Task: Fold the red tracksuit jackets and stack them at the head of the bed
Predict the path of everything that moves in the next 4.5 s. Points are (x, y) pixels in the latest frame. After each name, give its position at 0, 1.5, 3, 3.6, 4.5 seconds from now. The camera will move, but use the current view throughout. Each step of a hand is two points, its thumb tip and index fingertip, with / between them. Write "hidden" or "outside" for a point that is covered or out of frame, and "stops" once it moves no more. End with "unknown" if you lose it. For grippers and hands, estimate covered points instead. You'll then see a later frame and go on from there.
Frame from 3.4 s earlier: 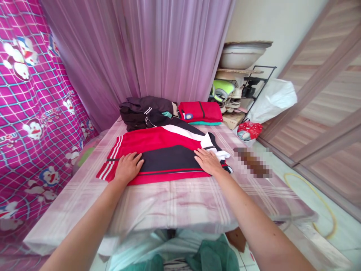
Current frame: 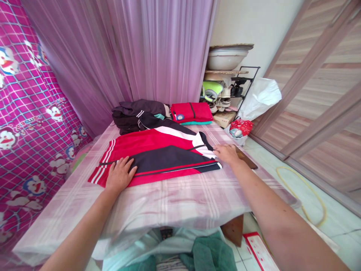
left hand: (135, 168)/(133, 159) (134, 169)/(133, 161) (137, 168)/(135, 160) (126, 163)/(124, 155) (125, 166)/(123, 158)
right hand: (216, 151)/(214, 150) (187, 143)/(187, 140) (190, 162)/(189, 155) stops

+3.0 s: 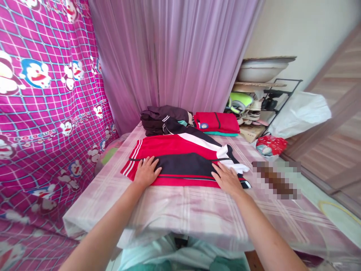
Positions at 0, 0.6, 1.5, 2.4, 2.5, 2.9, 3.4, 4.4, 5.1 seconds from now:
left hand: (160, 167)/(159, 160) (151, 161)/(149, 154) (149, 164)/(148, 156) stops

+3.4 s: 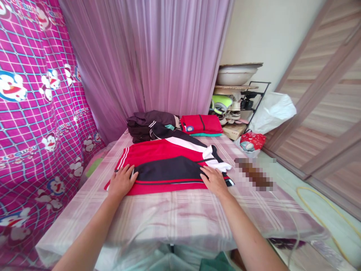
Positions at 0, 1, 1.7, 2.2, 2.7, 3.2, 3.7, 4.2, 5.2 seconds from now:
left hand: (135, 174)/(135, 166) (135, 174)/(133, 166) (136, 174)/(134, 166) (135, 174)/(134, 166) (157, 171)/(155, 165) (157, 174)/(155, 166) (157, 175)/(155, 166) (165, 177)/(167, 170) (157, 160)/(156, 155)
right hand: (202, 175)/(199, 169) (202, 175)/(199, 169) (203, 175)/(199, 170) (201, 172)/(198, 167) (162, 169)/(163, 161) (188, 165)/(187, 159) (182, 171)/(179, 164) (185, 168)/(182, 164) (177, 141)/(173, 141)

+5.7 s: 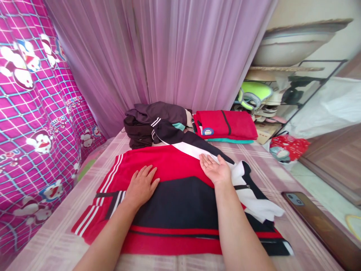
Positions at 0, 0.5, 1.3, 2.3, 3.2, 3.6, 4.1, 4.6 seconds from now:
left hand: (158, 179)/(157, 168) (160, 163)/(159, 161) (170, 147)/(170, 142) (147, 159)/(146, 155) stops
right hand: (216, 156)/(209, 153) (221, 155)/(217, 153) (220, 155)/(216, 154) (217, 155)/(214, 154) (226, 161)/(225, 155) (230, 164)/(228, 159) (222, 150)/(221, 147) (209, 153)/(210, 152)

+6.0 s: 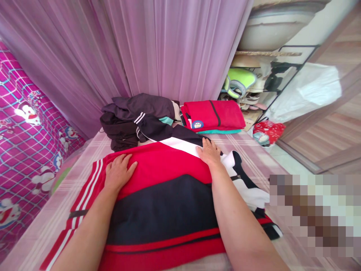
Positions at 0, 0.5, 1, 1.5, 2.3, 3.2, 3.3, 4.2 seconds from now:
left hand: (135, 162)/(131, 155) (135, 161)/(131, 154) (135, 162)/(131, 154) (135, 162)/(132, 155) (136, 162)/(133, 155) (146, 180)/(145, 169) (142, 181)/(140, 168) (142, 180)/(139, 167)
right hand: (199, 146)/(203, 139) (189, 151)/(188, 145) (190, 149)/(187, 145) (181, 155)/(180, 147) (181, 166)/(180, 157) (189, 162)/(188, 157) (189, 162)/(188, 157) (226, 164)/(231, 165)

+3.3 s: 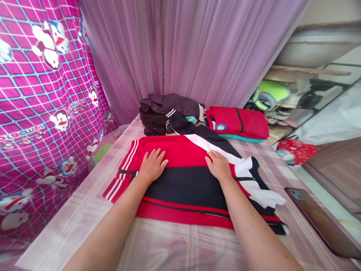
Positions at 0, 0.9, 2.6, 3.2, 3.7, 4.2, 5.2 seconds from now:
right hand: (207, 156)/(206, 152) (242, 164)/(247, 167) (250, 166)/(251, 167) (256, 169)/(256, 169) (252, 168)/(253, 169) (256, 167)/(258, 169) (207, 173)/(206, 162)

